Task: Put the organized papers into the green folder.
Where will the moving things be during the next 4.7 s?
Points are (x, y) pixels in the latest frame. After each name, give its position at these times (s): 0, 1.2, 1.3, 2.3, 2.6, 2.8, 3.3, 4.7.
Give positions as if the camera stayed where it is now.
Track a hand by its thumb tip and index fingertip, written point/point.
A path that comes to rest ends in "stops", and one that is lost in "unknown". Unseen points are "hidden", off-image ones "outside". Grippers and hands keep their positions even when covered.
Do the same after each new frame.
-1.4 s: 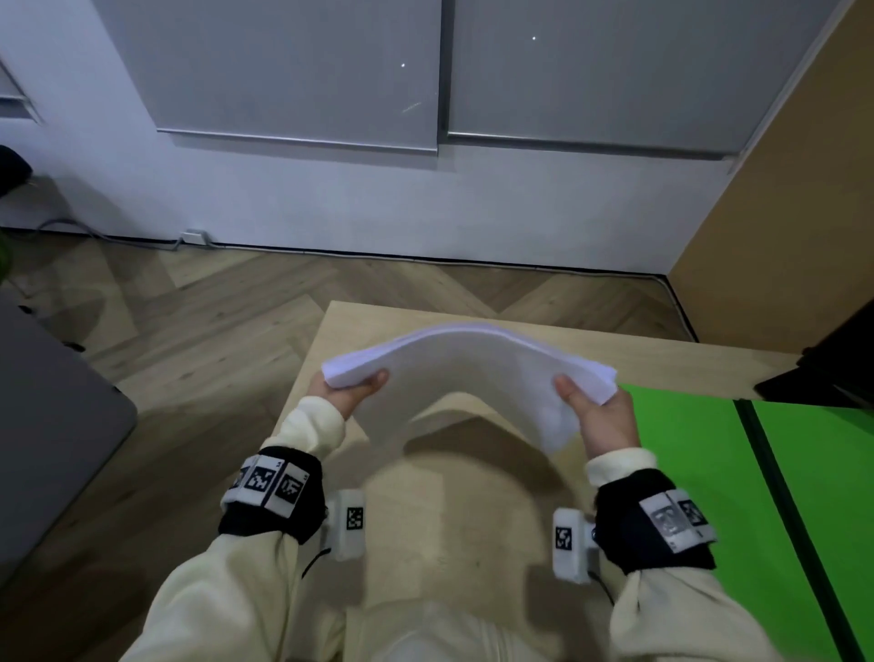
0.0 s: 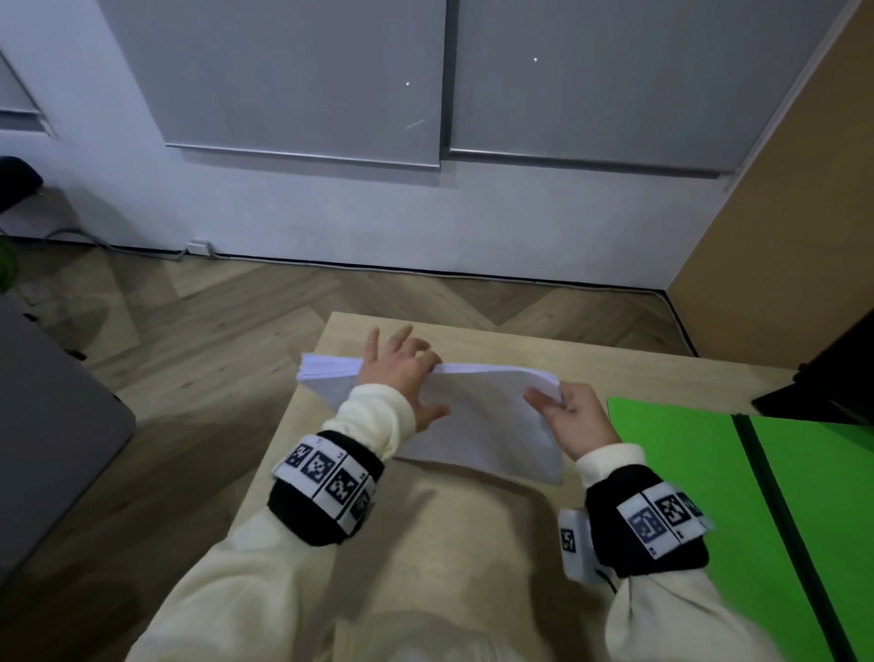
stack of white papers: (457, 414) (499, 397) (502, 397) (498, 393) (505, 409) (509, 407) (527, 416) (771, 561)
green folder with black spine: (778, 516) (778, 516) (778, 516) (778, 516) (778, 516) (778, 516) (778, 516) outside
left hand: (445, 400)/(435, 365) (450, 314)/(441, 335) (446, 312)/(432, 350) (460, 359)/(448, 324) (467, 396)/(457, 360) (463, 404)/(454, 364) (494, 438)/(471, 421) (641, 488)/(623, 497)
right hand: (522, 392)/(529, 409) (591, 328)/(563, 327) (585, 328)/(557, 336) (548, 367)/(555, 367) (545, 387)/(559, 385) (552, 389)/(567, 385) (570, 398)/(575, 388) (835, 571)/outside

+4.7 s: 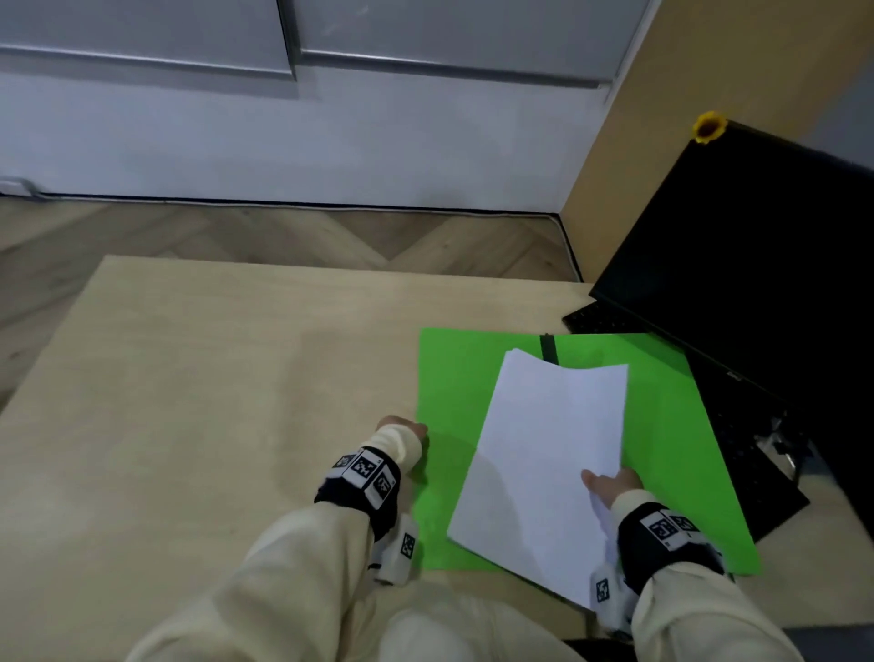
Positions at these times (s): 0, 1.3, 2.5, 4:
stack of white papers: (546, 467) (393, 420) (373, 433) hidden
green folder with black spine: (580, 444) (262, 410) (270, 440) (321, 394)
left hand: (422, 417)/(414, 428) (179, 355)/(174, 342) (304, 384)/(325, 366) (263, 429)/(257, 418)
right hand: (582, 471)/(621, 476) (434, 411)/(461, 406) (352, 335)/(357, 336) (411, 434)/(414, 420)

